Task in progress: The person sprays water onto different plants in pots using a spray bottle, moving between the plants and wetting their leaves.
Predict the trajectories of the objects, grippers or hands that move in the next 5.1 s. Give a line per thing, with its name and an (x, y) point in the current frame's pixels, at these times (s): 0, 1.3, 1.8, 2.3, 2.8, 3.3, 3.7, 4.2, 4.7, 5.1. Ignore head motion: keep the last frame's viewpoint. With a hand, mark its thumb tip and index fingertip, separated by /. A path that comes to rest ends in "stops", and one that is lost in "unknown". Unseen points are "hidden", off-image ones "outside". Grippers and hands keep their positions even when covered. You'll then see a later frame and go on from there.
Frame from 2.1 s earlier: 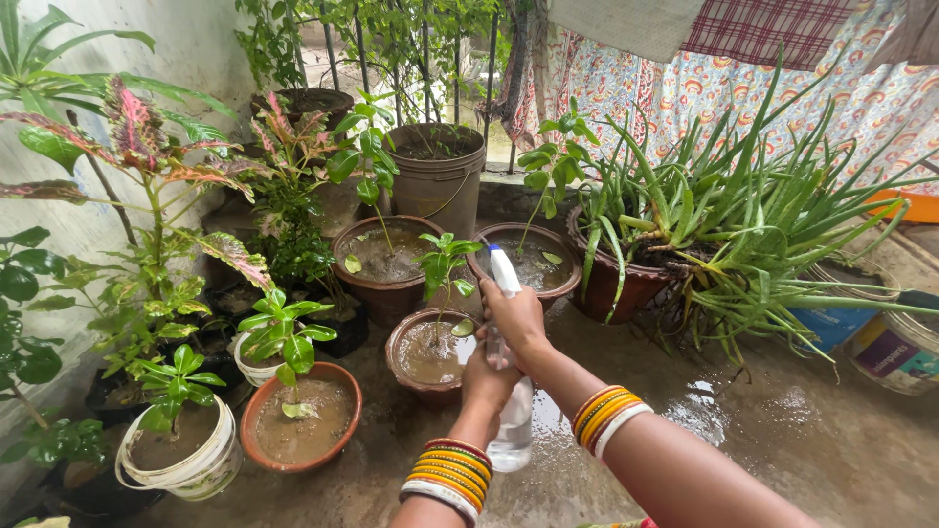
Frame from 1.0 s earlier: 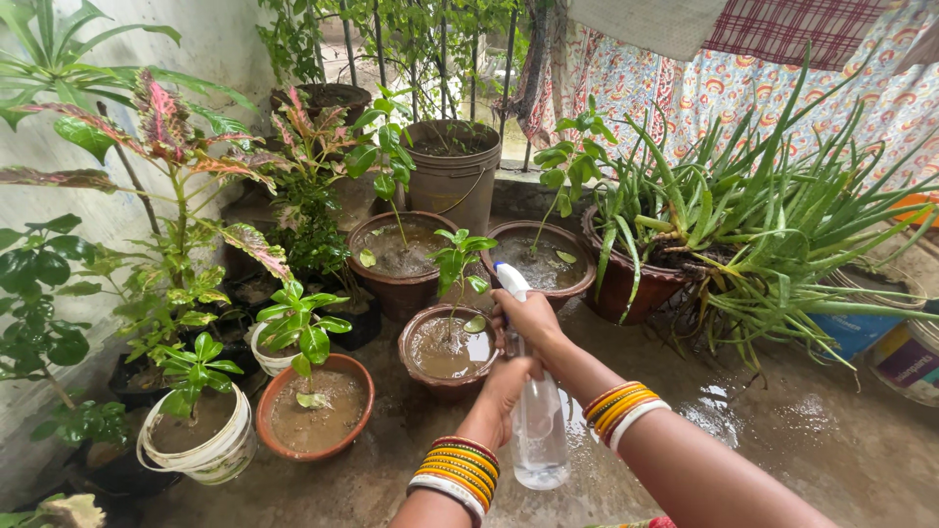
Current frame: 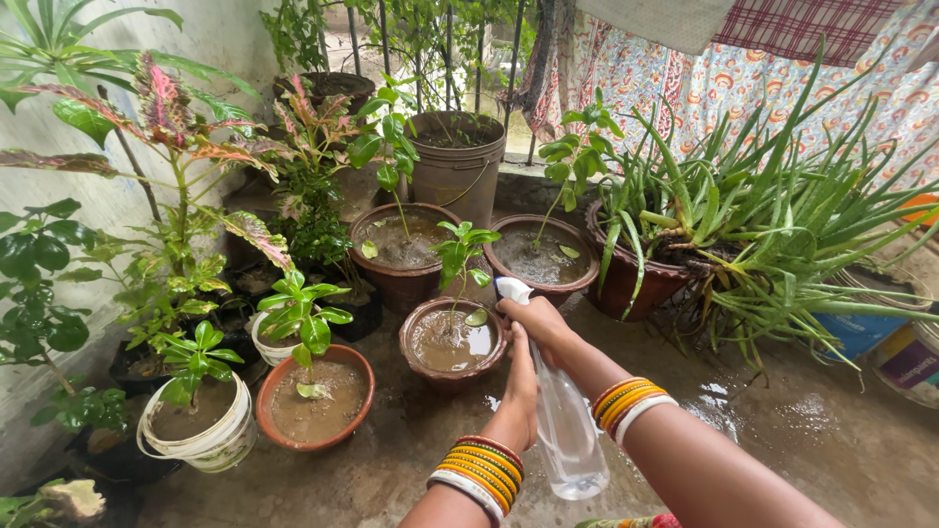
clear spray bottle with white and blue nozzle: (553, 396) (526, 369) (520, 369) (523, 373) (527, 370) (526, 369) (517, 360) (522, 377) stops
left hand: (514, 328)/(535, 342) (485, 309)/(512, 311) (474, 312)/(503, 302) (484, 309)/(512, 313) (487, 312)/(518, 316) (498, 312)/(527, 328) (537, 355)/(525, 324) (544, 365)/(515, 326) (541, 361)/(518, 326) (540, 359)/(521, 333)
right hand: (500, 306)/(504, 326) (500, 278)/(502, 301) (492, 279)/(491, 301) (496, 278)/(492, 297) (499, 283)/(498, 303) (504, 277)/(501, 298) (495, 274)/(498, 284) (494, 283)/(494, 295) stops

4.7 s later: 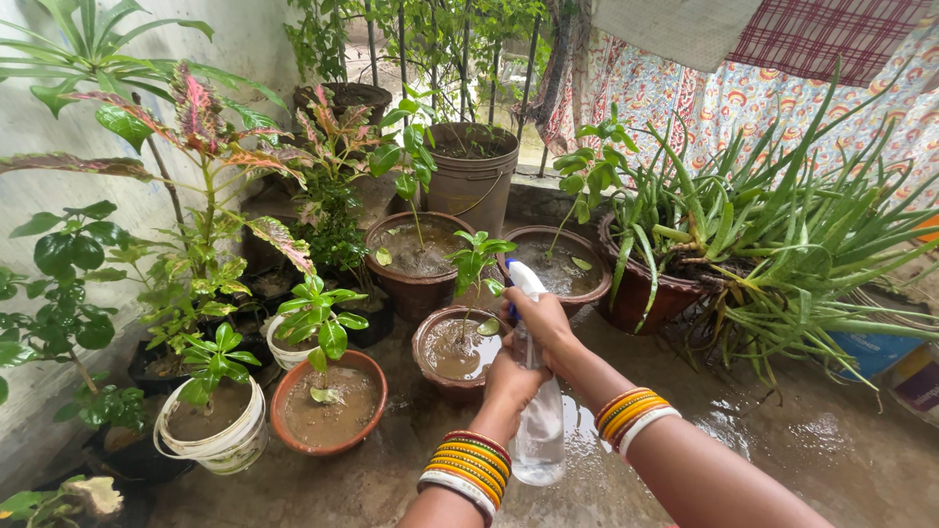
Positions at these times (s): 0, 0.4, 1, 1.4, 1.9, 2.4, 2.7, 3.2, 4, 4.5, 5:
left hand: (554, 372)/(531, 337) (554, 370)/(535, 344) (554, 375)/(537, 354) (556, 378)/(539, 358) (555, 372)/(535, 350) (555, 378)/(543, 364) (553, 378)/(541, 365) stops

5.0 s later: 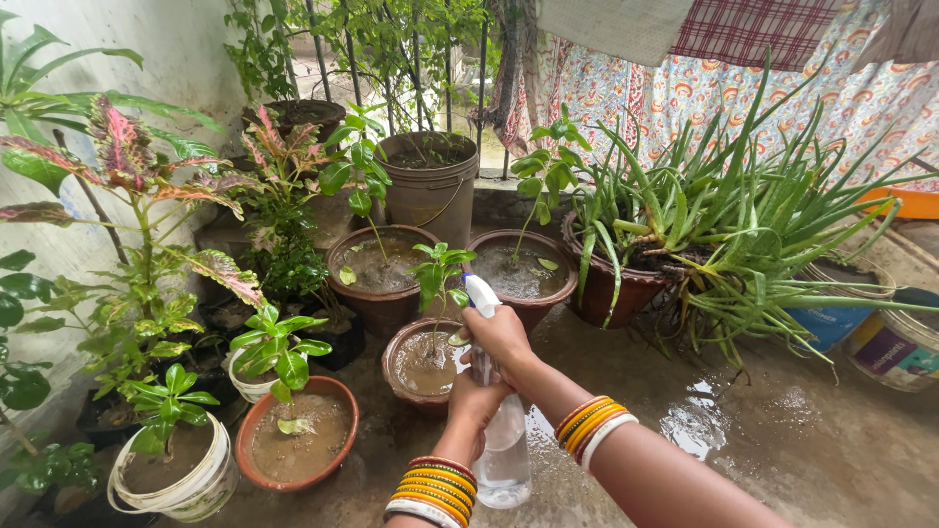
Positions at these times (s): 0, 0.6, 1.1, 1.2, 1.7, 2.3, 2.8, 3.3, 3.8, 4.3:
left hand: (517, 384)/(505, 374) (519, 381)/(499, 372) (518, 380)/(494, 367) (514, 380)/(489, 363) (513, 384)/(491, 367) (510, 385)/(493, 362) (514, 386)/(500, 372) (515, 384)/(501, 377) (515, 385)/(499, 371) (519, 385)/(506, 367)

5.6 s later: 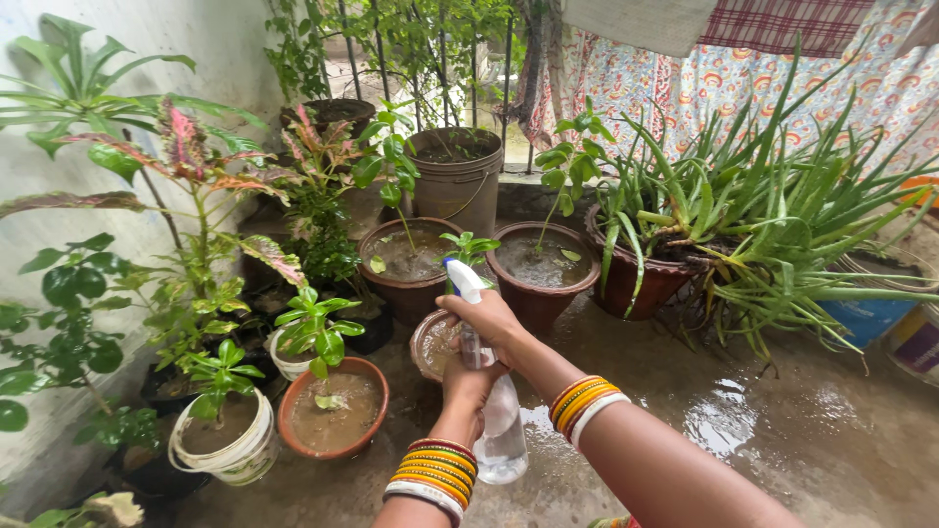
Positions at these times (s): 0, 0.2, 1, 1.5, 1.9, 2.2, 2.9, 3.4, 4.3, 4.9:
clear spray bottle with white and blue nozzle: (489, 384) (461, 381) (405, 404) (406, 408) (410, 414) (411, 419) (400, 426) (403, 423) (397, 416) (414, 412)
left hand: (510, 362)/(492, 345) (483, 355)/(444, 323) (422, 374)/(403, 353) (418, 373)/(400, 361) (423, 377)/(399, 365) (420, 381)/(396, 360) (421, 389)/(393, 365) (419, 392)/(397, 372) (418, 387)/(393, 362) (426, 376)/(401, 357)
right hand: (441, 302)/(449, 311) (412, 317)/(412, 316) (362, 336)/(365, 337) (352, 344)/(361, 345) (353, 353)/(351, 343) (350, 357)/(353, 354) (347, 359)/(347, 360) (350, 355)/(355, 356) (345, 347)/(348, 346) (349, 350)/(353, 349)

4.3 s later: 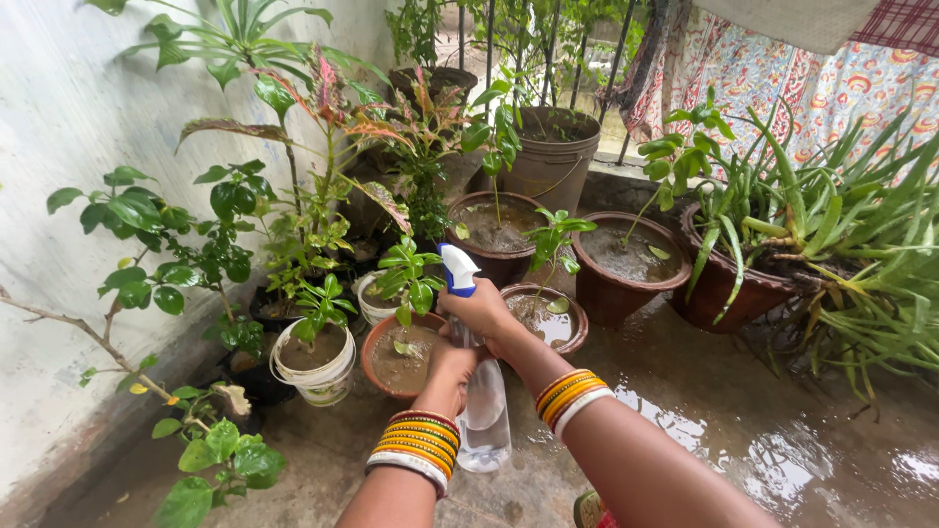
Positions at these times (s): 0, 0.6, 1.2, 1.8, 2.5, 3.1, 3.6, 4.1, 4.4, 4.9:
clear spray bottle with white and blue nozzle: (475, 371) (492, 371) (490, 371) (490, 371) (485, 368) (486, 365) (478, 330) (475, 317) (477, 312) (487, 315)
left hand: (497, 349)/(475, 322) (508, 339)/(484, 318) (511, 341)/(487, 317) (509, 343)/(488, 323) (509, 342)/(482, 320) (507, 343)/(482, 318) (500, 330)/(484, 304) (495, 316)/(473, 288) (498, 308)/(474, 286) (507, 311)/(485, 287)
right hand: (440, 297)/(441, 298) (443, 301)/(445, 301) (448, 303)/(445, 302) (448, 303)/(447, 300) (446, 302)/(444, 298) (445, 296)/(446, 296) (452, 266)/(456, 266) (443, 257)/(452, 253) (454, 250)/(459, 252) (460, 257)/(461, 259)

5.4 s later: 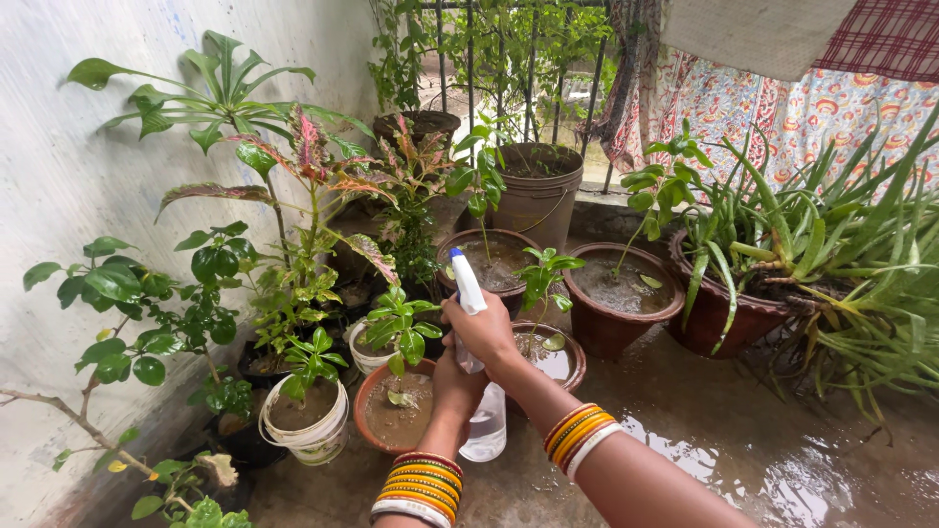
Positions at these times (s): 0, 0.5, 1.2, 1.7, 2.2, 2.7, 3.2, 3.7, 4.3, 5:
clear spray bottle with white and blue nozzle: (477, 365) (469, 368) (470, 375) (533, 392) (591, 398) (595, 395) (591, 397) stops
left hand: (499, 357)/(473, 336) (491, 364)/(461, 340) (494, 365)/(459, 342) (557, 383)/(518, 347) (618, 392)/(586, 364) (617, 382)/(590, 367) (613, 386)/(588, 373) (610, 386)/(583, 372) (604, 387)/(584, 368) (601, 385)/(585, 370)
right hand: (446, 303)/(448, 309) (432, 309)/(433, 315) (435, 316)/(434, 320) (505, 311)/(508, 323) (572, 315)/(571, 324) (571, 318)/(570, 322) (575, 313)/(575, 325) (565, 315)/(564, 322) stops

